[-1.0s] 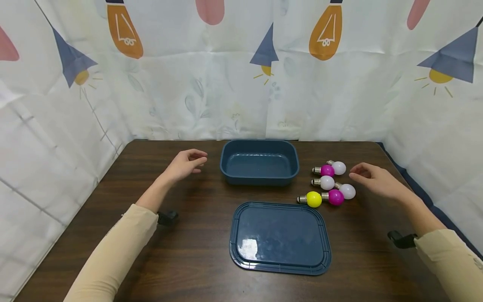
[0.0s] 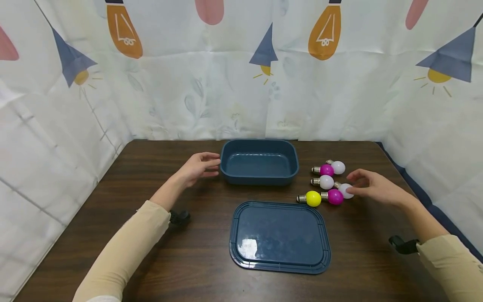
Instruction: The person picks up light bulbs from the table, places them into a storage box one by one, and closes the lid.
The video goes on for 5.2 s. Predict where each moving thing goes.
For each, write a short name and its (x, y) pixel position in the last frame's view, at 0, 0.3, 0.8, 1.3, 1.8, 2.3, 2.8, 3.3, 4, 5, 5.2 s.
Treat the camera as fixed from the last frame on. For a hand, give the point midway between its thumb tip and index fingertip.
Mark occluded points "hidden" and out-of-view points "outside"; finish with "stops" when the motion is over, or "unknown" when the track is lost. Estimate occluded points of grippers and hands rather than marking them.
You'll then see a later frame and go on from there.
white light bulb: (345, 190) (345, 190) (345, 190) (346, 187) (347, 186) (349, 183) (348, 179) (345, 175) (339, 171) (330, 165) (325, 164)
right hand: (343, 185) (341, 188) (340, 190) (341, 187) (342, 185) (344, 181) (344, 177) (340, 173) (334, 169) (323, 164) (319, 162)

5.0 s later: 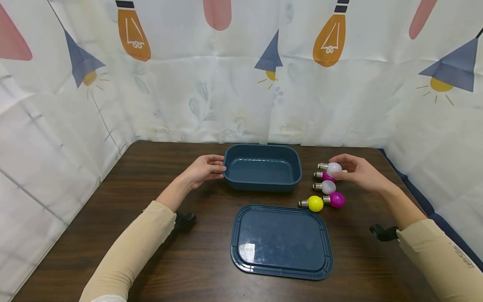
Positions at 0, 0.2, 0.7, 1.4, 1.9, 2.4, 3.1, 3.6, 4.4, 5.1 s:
white light bulb: (333, 169) (328, 168) (319, 164) (308, 161) (296, 160) (286, 160) (274, 160) (266, 161) (254, 164) (250, 163)
right hand: (327, 168) (322, 167) (312, 163) (301, 161) (289, 159) (278, 160) (266, 160) (258, 162) (245, 164) (240, 163)

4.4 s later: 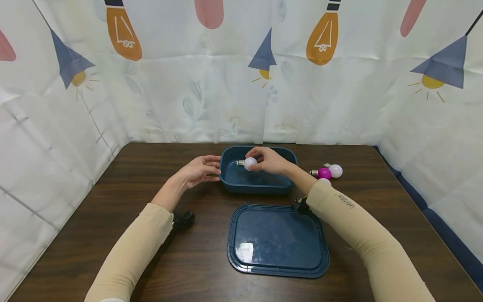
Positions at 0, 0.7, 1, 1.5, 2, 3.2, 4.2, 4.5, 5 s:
white light bulb: (249, 164) (245, 163) (243, 164) (243, 164) (243, 165) (239, 170) stops
right hand: (240, 164) (235, 163) (233, 164) (232, 163) (232, 163) (246, 165) (263, 162) (270, 159) (286, 158)

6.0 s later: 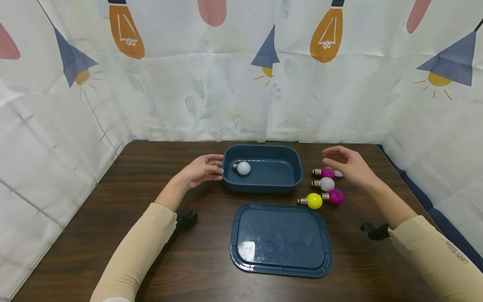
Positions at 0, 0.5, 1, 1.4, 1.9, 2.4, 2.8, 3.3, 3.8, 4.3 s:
white light bulb: (338, 174) (338, 174) (338, 174) (338, 174) (338, 174) (339, 169) (338, 169) (338, 167) (337, 162) (335, 156)
right hand: (319, 157) (331, 158) (337, 159) (339, 160) (337, 162) (332, 163) (331, 164) (331, 163) (332, 156) (328, 151)

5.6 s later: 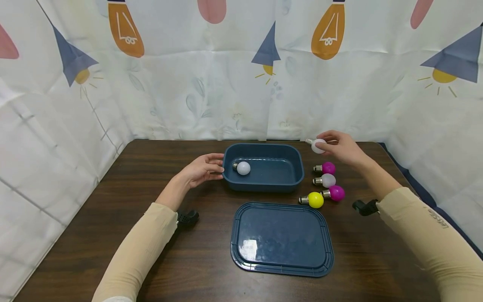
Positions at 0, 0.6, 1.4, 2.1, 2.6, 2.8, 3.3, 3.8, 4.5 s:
white light bulb: (317, 145) (307, 143) (292, 145) (282, 149) (276, 151) (273, 153) (266, 154) (261, 156) (257, 160)
right hand: (311, 141) (301, 138) (285, 141) (275, 144) (268, 148) (265, 149) (258, 150) (252, 154) (248, 156)

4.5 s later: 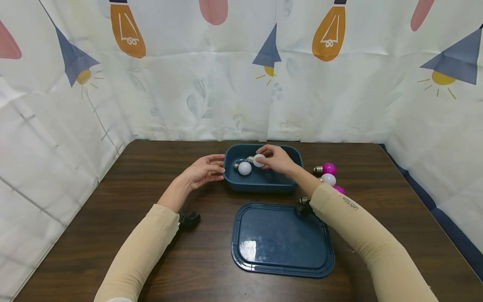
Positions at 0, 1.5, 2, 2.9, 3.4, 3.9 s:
right hand: (249, 157) (244, 162) (248, 163) (269, 158) (281, 155) (296, 153)

